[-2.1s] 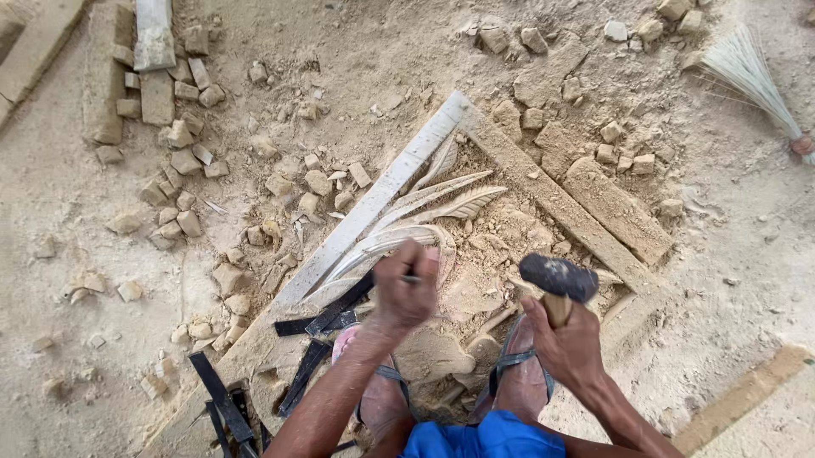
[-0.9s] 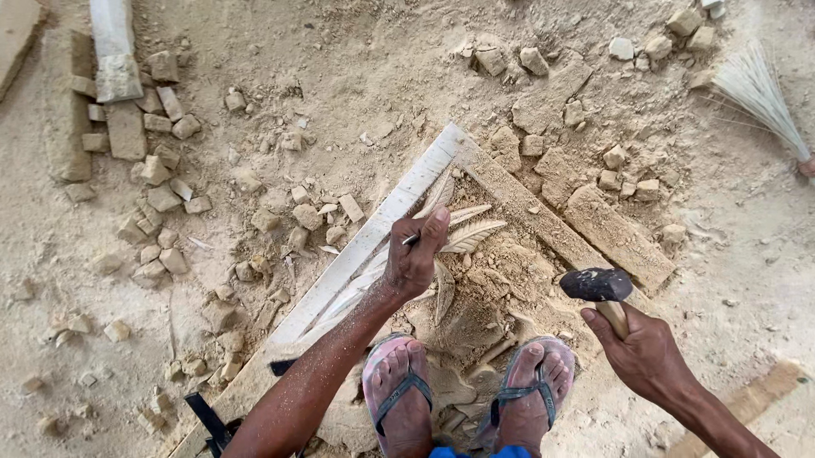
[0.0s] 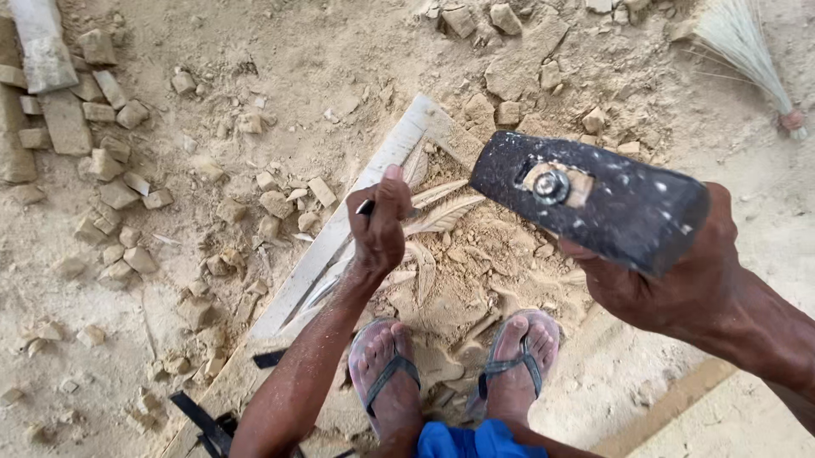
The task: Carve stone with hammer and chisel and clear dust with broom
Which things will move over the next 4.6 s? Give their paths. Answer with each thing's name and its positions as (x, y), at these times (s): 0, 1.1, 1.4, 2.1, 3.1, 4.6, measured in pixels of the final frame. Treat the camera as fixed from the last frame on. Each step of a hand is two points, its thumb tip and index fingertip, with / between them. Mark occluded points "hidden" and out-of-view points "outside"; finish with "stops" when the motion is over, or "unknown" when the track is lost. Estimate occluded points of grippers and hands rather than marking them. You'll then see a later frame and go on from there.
hammer with dark head and wooden handle: (592, 216) (476, 186) (428, 246) (497, 201) (423, 204) (401, 160)
narrow dark metal chisel: (365, 207) (394, 213) (394, 213) (395, 213) hidden (398, 195)
left hand: (397, 189)/(409, 231) (419, 196)/(420, 215) (397, 209)/(382, 217) (429, 203)/(438, 210) (416, 212)/(424, 191) (417, 192)/(432, 188)
right hand: (567, 248)/(576, 246) (478, 231)/(476, 198) (446, 267)/(468, 268) (493, 233)/(500, 236) (429, 228)/(455, 243) (415, 193)/(452, 218)

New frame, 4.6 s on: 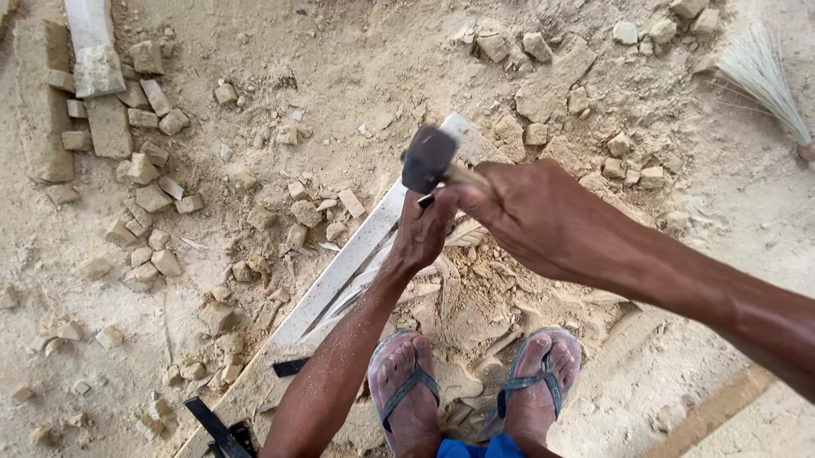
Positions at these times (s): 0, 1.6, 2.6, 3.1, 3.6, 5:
hammer with dark head and wooden handle: (446, 167) (430, 216) (444, 191) (438, 211) (485, 211) (555, 301)
narrow dark metal chisel: (425, 201) (405, 227) (419, 214) (423, 217) (428, 220) hidden
left hand: (446, 198)/(457, 195) (432, 216)/(449, 223) (417, 289)/(391, 276) (426, 240)/(381, 219) (453, 211)/(459, 235) (315, 378)/(299, 365)
right hand: (460, 199)/(492, 224) (450, 247)/(490, 253) (459, 230)/(487, 249) (452, 252)/(495, 262) (502, 239)/(533, 264) (542, 326)/(556, 351)

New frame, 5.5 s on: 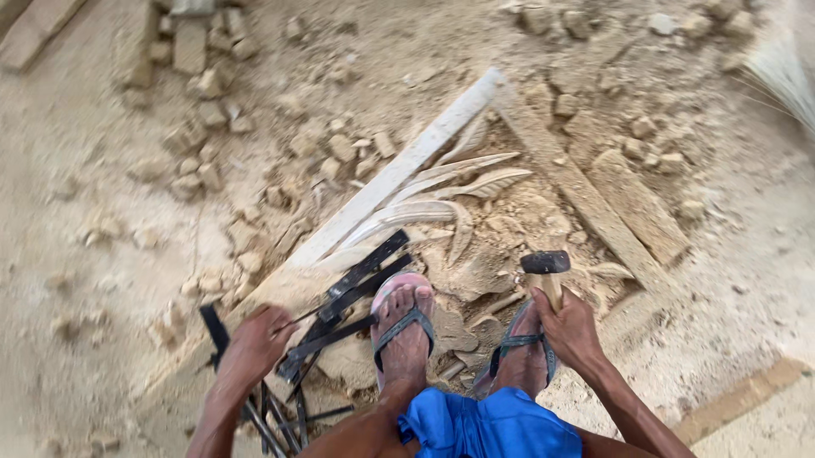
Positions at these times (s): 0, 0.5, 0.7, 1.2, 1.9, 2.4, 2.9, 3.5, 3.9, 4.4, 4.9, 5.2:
hammer with dark head and wooden handle: (549, 275) (587, 265) (580, 278) (602, 285) (586, 276) (588, 274) (554, 274) (555, 273) (544, 277) (547, 289) (548, 284) (539, 293)
wide flat black chisel: (290, 323) (397, 244) (489, 243) (539, 230) (529, 206) (527, 204) (516, 211) (513, 208) (505, 223) stops
left hand: (298, 330)/(290, 334) (389, 228)/(392, 240) (483, 214)/(497, 231) (593, 254)/(564, 266) (582, 214)/(555, 235) (579, 210)/(554, 232) (564, 225)/(546, 238) (556, 233)/(539, 235) (553, 238)/(531, 250) (553, 240)/(535, 246) (546, 229)/(528, 246) (546, 246)/(530, 245)
right hand: (535, 296)/(551, 320) (560, 279)/(564, 308) (560, 290)/(559, 317) (588, 293)/(584, 306) (574, 286)/(567, 312) (575, 287)/(571, 304) (545, 287)/(551, 290) (547, 291)/(554, 284) (531, 296)/(540, 308) stops

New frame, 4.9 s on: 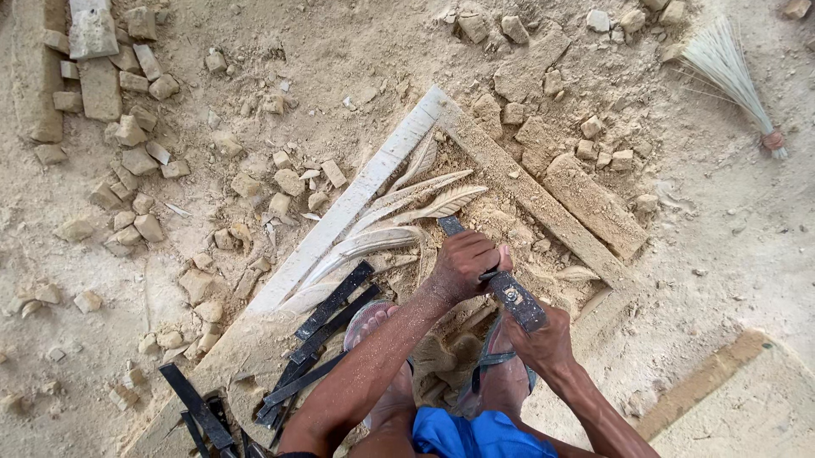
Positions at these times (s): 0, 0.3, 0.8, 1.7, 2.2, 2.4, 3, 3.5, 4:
hammer with dark head and wooden handle: (518, 304) (511, 312) (518, 336) (488, 330) (503, 330) (503, 298) (512, 308) (554, 279) (536, 288)
wide flat black chisel: (466, 246) (464, 246) (463, 250) (449, 249) (466, 246) (468, 242) (470, 240) (590, 332) (443, 257)
left hand: (509, 255)/(493, 273) (512, 269)/(496, 267) (498, 275)/(485, 269) (480, 270)/(460, 277) (494, 258)/(481, 273) (502, 259)/(488, 272) (498, 246)/(487, 262) (643, 324)/(618, 330) (462, 264)/(452, 273)
right hand: (507, 317)/(522, 332) (506, 320)/(517, 328) (500, 325)/(517, 328) (486, 327)/(499, 334) (497, 323)/(508, 328) (511, 331)/(512, 320) (506, 321)/(518, 323) (536, 311)/(535, 322) (512, 316)/(524, 328)

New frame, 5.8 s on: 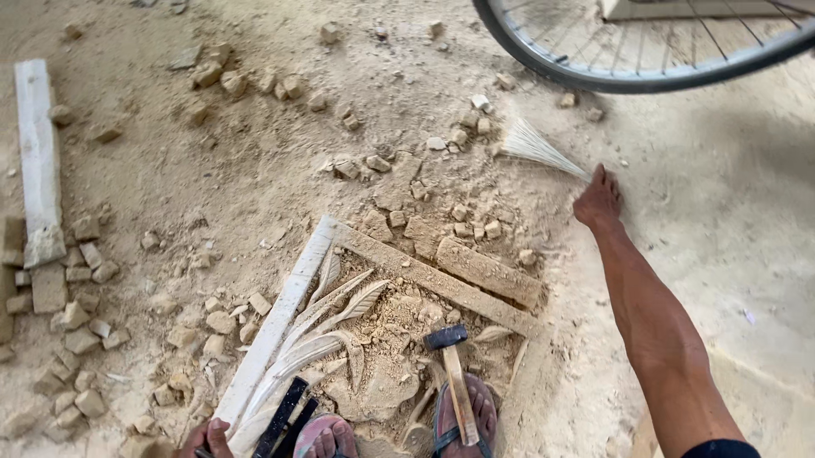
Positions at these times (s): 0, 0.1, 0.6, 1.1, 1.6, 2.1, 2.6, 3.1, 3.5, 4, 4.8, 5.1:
hammer with dark head and wooden handle: (452, 365) (452, 365) (452, 365) (452, 365) (452, 365) (452, 365) (459, 345) (497, 337) (499, 332) (505, 339) (523, 339) (520, 330)
wide flat black chisel: hidden (197, 457) (246, 432) (241, 437) (248, 423) (202, 406) (407, 343) (423, 308) (444, 319) (470, 337) (365, 421) (413, 328)
small white hand broom: (550, 153) (560, 161) (553, 198) (398, 317) (407, 310) (592, 250) stops
right hand: (583, 207)/(601, 169) (601, 205)/(605, 179) (584, 203)/(601, 198) (393, 329)/(374, 318) (414, 334)/(393, 312) (541, 340)/(542, 370) (450, 353)/(459, 372) (499, 356)/(485, 381) (487, 351)/(488, 375) (484, 356)/(492, 379) (498, 354)/(501, 363) (496, 339)/(504, 348)

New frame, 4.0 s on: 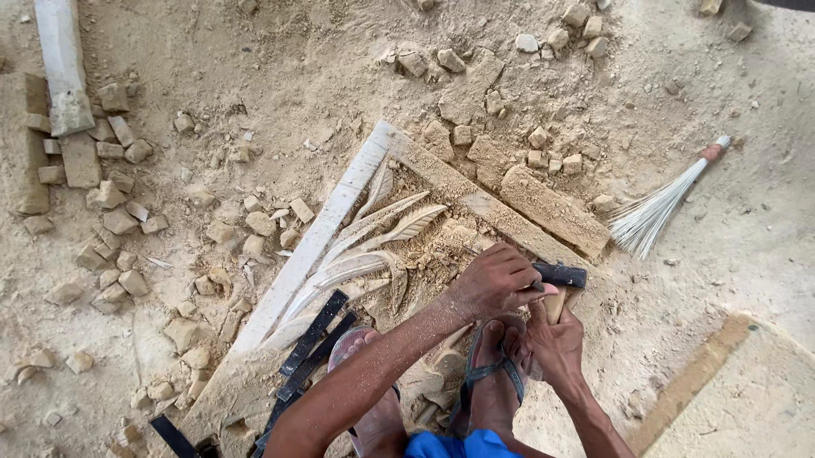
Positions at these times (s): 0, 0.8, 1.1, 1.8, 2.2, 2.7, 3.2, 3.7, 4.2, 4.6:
hammer with dark head and wooden handle: (558, 286) (584, 289) (579, 279) (549, 288) (544, 293) (543, 280) (554, 292) (514, 272) (552, 284) (548, 287)
wide flat black chisel: (525, 282) (423, 363) (475, 270) (486, 261) (470, 274) (475, 236) (466, 235) (457, 229) (475, 238) (466, 235)
left hand: (547, 297)/(536, 284) (447, 407)/(450, 424) (531, 280)/(506, 289) (537, 279)/(517, 273) (523, 300)/(506, 291) (523, 242)/(505, 256) (515, 239)/(500, 253) (501, 247)/(497, 241) (524, 245)/(513, 256) (512, 233)/(502, 247)
right hand: (532, 301)/(536, 325) (551, 302)/(552, 311) (549, 286)/(556, 296) (531, 302)/(533, 327) (526, 306)/(530, 336) (527, 292)/(527, 319) (539, 306)/(536, 331) (510, 291)/(515, 293) (536, 297)/(535, 334) (532, 296)/(527, 332)

